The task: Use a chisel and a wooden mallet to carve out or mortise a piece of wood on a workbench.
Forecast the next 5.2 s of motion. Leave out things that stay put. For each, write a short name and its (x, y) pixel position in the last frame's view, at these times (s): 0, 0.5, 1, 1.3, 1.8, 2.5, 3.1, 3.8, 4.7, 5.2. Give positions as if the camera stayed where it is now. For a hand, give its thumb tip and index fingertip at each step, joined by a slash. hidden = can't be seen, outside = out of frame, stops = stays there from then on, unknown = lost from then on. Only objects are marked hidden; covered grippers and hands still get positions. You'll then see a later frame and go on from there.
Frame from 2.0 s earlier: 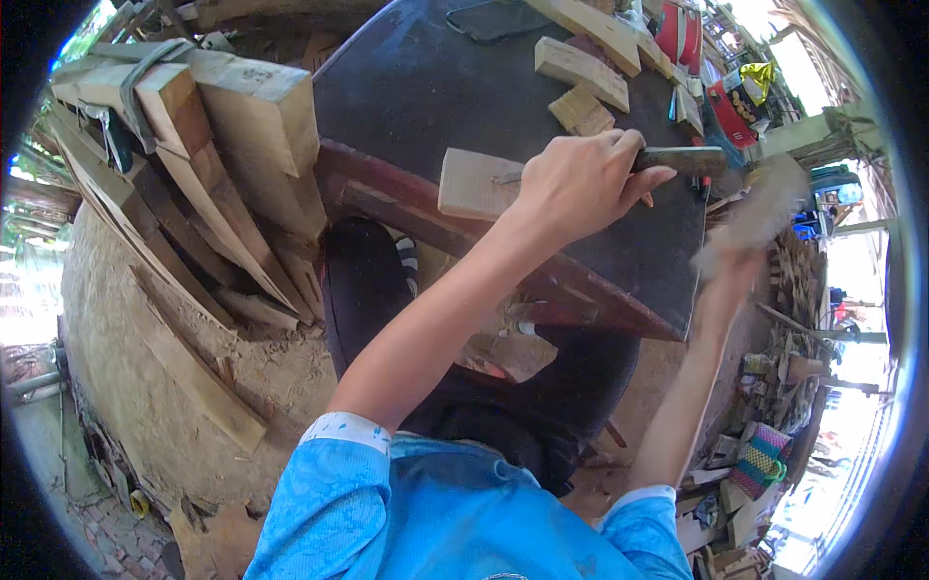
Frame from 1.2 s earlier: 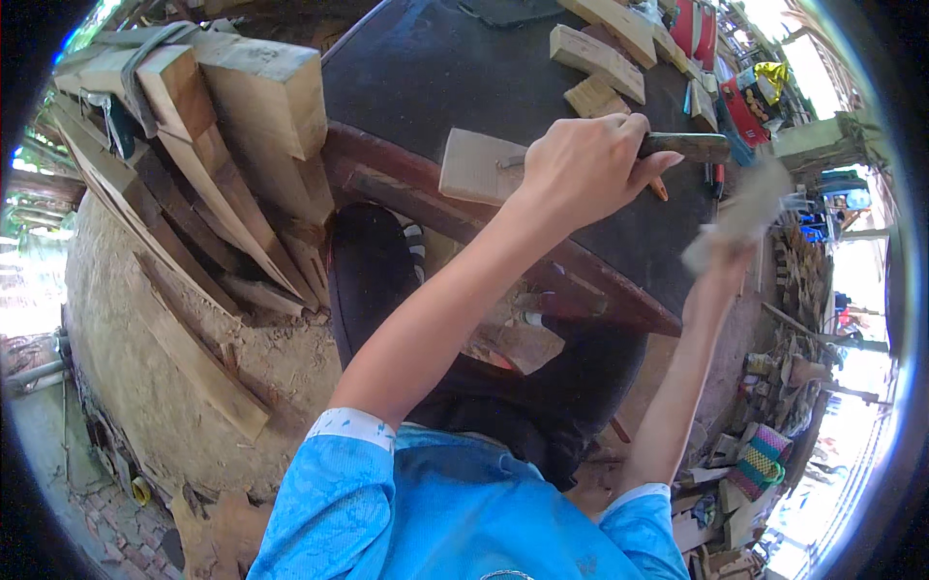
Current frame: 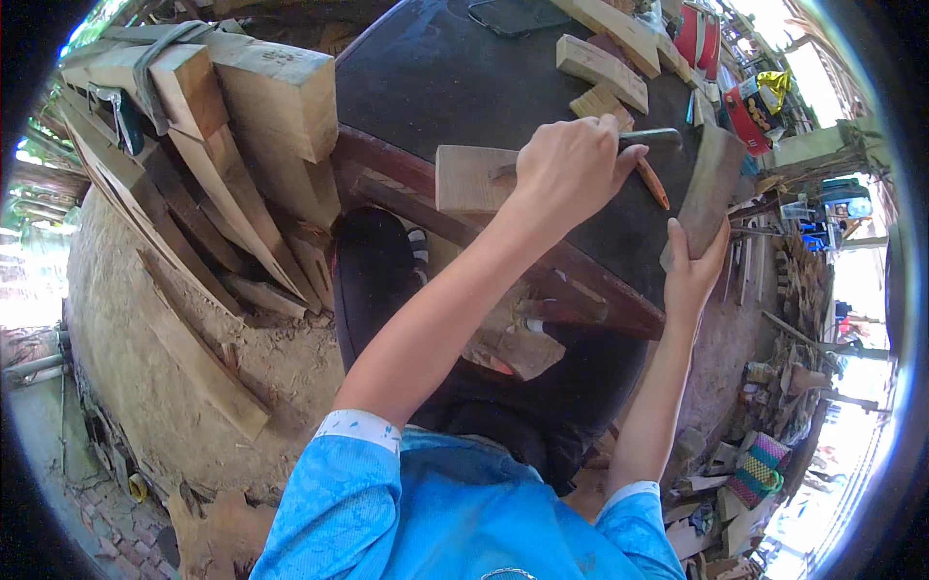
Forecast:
chisel with dark wooden handle: (595, 151) (624, 180) (632, 179) (633, 178) (633, 168) (619, 164) (608, 158) (599, 146) (664, 161) (666, 151)
long wooden block mallet: (705, 196) (713, 212) (709, 212) (709, 212) (727, 221) (747, 228) (755, 236) (697, 195) (728, 265) (713, 239)
left hand: (648, 149)/(595, 145) (668, 198)/(625, 171) (671, 207)/(636, 163) (672, 205)/(636, 162) (676, 192)/(635, 158) (660, 181)/(627, 149) (655, 171)/(625, 133) (652, 158)/(604, 144) (659, 166)/(673, 155) (560, 190)/(565, 124)
right hand: (674, 219)/(716, 205) (686, 222)/(713, 216) (683, 221)/(710, 214) (680, 225)/(709, 213) (711, 257)/(744, 246) (709, 245)/(748, 236) (727, 241)/(742, 236) (681, 237)/(724, 216) (701, 263)/(718, 266) (684, 250)/(709, 248)

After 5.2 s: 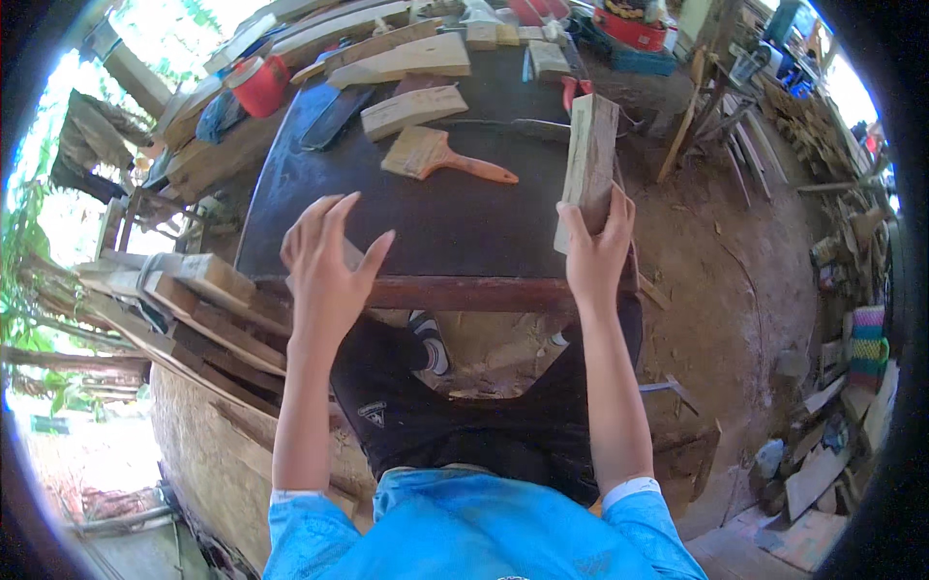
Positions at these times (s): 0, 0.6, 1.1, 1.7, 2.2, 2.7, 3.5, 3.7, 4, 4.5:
long wooden block mallet: (588, 171) (543, 143) (554, 174) stops
small rectangular wood block: (345, 261) (333, 275) (298, 334) (304, 322) (291, 333) (279, 361) (284, 371) (285, 376) (282, 391) (280, 413)
paintbrush with orange handle: (443, 157) (443, 157) (396, 157) (370, 338) (365, 316) (441, 390) (364, 395) (392, 332) (363, 331) (325, 326)
left hand: (391, 239)/(359, 195) (320, 307)/(287, 281) (248, 323)/(274, 287) (257, 309)/(276, 272) (247, 320)/(268, 283) (235, 351)/(253, 318) (242, 360)/(258, 329) (239, 366)/(256, 334) (238, 382)/(251, 350) (235, 403)/(247, 372)
right hand: (570, 203)/(607, 180) (513, 178)/(527, 137) (428, 188)/(438, 175) (405, 344)/(378, 321) (398, 346)/(374, 321) (441, 389)/(447, 385) (368, 397)/(364, 385) (374, 347)/(382, 336) (346, 334)/(358, 331) (311, 336)/(322, 330)

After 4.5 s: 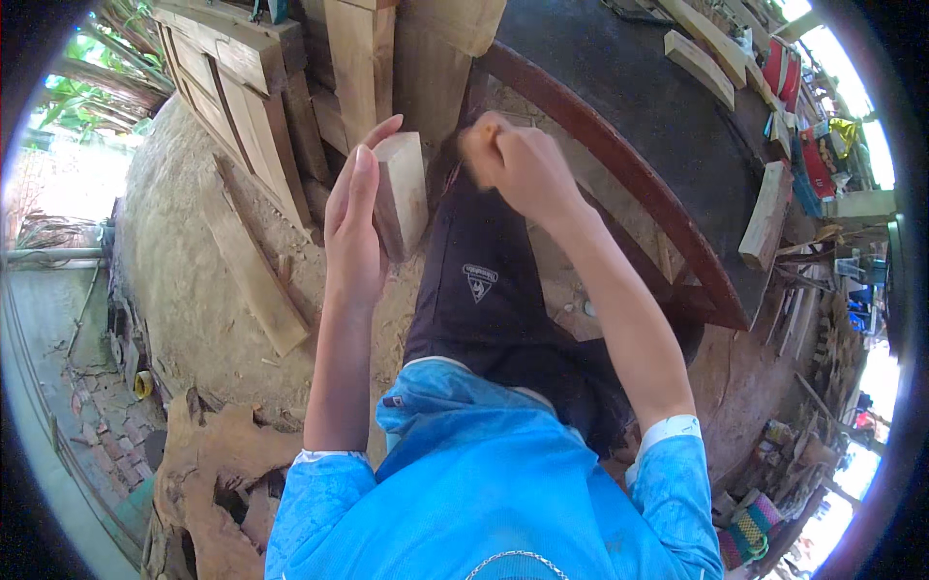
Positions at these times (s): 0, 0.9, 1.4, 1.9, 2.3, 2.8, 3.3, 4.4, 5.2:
small rectangular wood block: (401, 196) (588, 293) (588, 290) (605, 332) (632, 345) (629, 336) (648, 356) (560, 267) (549, 242)
paintbrush with orange handle: (479, 142) (676, 381) (711, 399) (665, 418) (689, 387) (736, 370) (713, 416) (707, 176) (640, 85)
left hand: (357, 144)/(394, 119) (618, 239)/(615, 261) (626, 237)/(616, 263) (643, 287)/(630, 316) (667, 309)/(652, 341) (662, 300)/(650, 334) (682, 322)/(667, 348) (578, 198)/(606, 247) (541, 171)/(579, 210)
right hand: (477, 140)/(487, 143) (714, 399)/(706, 396) (705, 400)/(705, 398) (698, 419)/(682, 421) (715, 393)/(705, 396) (747, 369)/(737, 366) (718, 426)/(709, 419) (725, 127)/(727, 145) outside/(624, 7)

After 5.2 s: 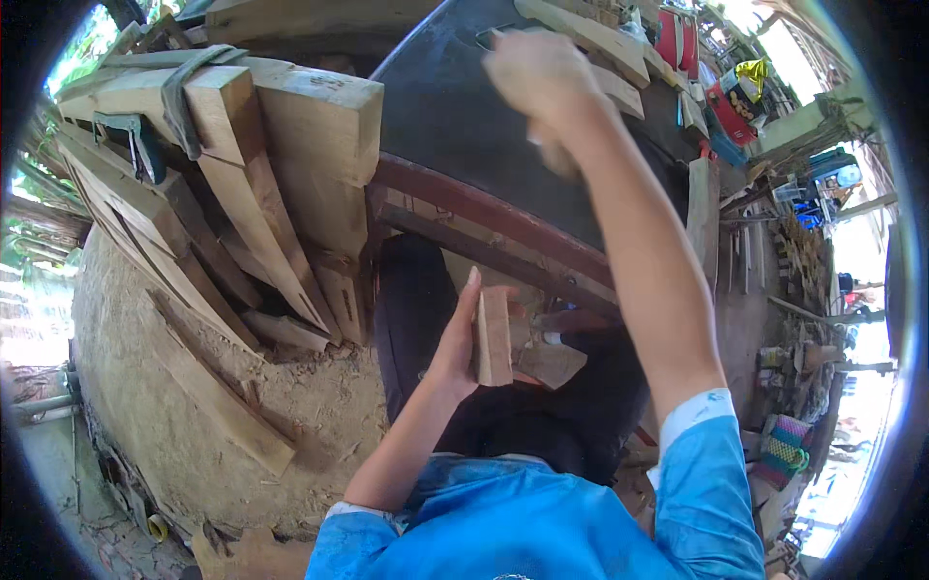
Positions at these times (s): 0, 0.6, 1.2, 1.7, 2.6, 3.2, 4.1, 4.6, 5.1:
small rectangular wood block: (493, 335) (495, 341) (481, 316) (492, 296) (672, 132) (648, 95) hidden hidden hidden
paintbrush with orange handle: (543, 130) (520, 80) (429, 25) (534, 129) (592, 182) stops
left hand: (466, 268)/(513, 290) (463, 274)/(509, 295) (433, 251)/(478, 265) (453, 281)/(465, 265) (621, 191)/(609, 158) (621, 204)/(611, 174) (622, 200)/(610, 189) (682, 346)/(679, 320) (617, 488)/(606, 457)
right hand: (500, 45)/(509, 50) (475, 8)/(499, 17) outside/(461, 3) (580, 140)/(565, 136) (655, 161)/(681, 107) (632, 111)/(636, 81) (715, 192)/(716, 177) (629, 519)/(634, 516) (576, 529)/(580, 520)

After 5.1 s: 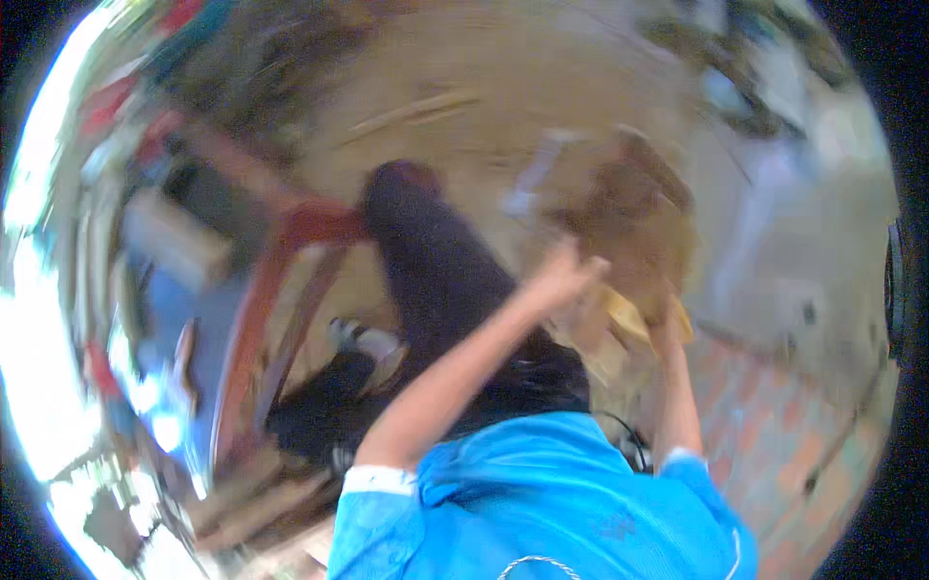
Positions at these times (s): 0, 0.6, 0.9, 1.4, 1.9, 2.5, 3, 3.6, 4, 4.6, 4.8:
wide wooden slab with dark knot: (627, 246) (620, 209) (403, 300) (670, 420) (263, 385) (415, 271) (392, 375) (385, 333) (368, 437) (338, 366) (312, 407)
left hand: (603, 263)/(566, 239) (513, 218)/(529, 216) (277, 437)/(285, 378) (358, 403)/(371, 384) (283, 490)/(251, 473) (278, 352)/(326, 321) (356, 549)/(343, 466) (295, 409)/(307, 371) (365, 550)/(337, 551) (285, 445)/(293, 411) (276, 470)/(284, 433)
right hand: (650, 301)/(647, 281) (706, 248)/(692, 224) (708, 240)/(682, 211) (597, 497)/(558, 463) (612, 295)/(596, 190) (581, 230)/(548, 208) (590, 261)/(538, 236) (539, 271)/(511, 252) (598, 286)/(537, 257) (502, 289)/(500, 264) (438, 346)/(417, 310)

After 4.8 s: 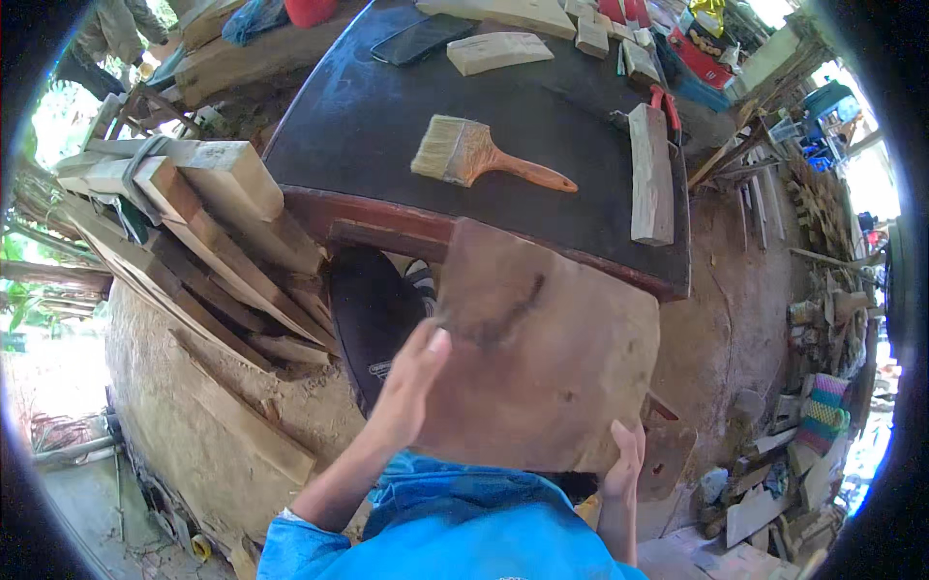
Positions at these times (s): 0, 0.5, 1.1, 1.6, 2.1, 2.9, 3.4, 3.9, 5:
chisel with dark wooden handle: (610, 115) (610, 115) (610, 115) (610, 115) (603, 108) (634, 173) (575, 150) (581, 142) (578, 121)
long wooden block mallet: (652, 174) (652, 174) (652, 174) (650, 171) (701, 181) (704, 188) (692, 182) (692, 183) (841, 272)
wide wooden slab with dark knot: (534, 352) (491, 250) (497, 211) (495, 204) stops
left hand: (438, 334)/(457, 316) (344, 260)/(415, 255) (369, 287)/(421, 285) (506, 373)/(514, 348) (618, 124)/(620, 102) (656, 195)/(672, 164) (633, 176)/(587, 138) (646, 169)/(588, 141) (647, 142)/(590, 117)
right hand: (618, 426)/(615, 394) (602, 289)/(592, 275) (599, 318)/(609, 289) (623, 198)/(674, 176) (682, 203)/(699, 196) (690, 211)/(705, 202) (684, 206)/(701, 197) (686, 207)/(697, 192) (846, 274)/(830, 221)

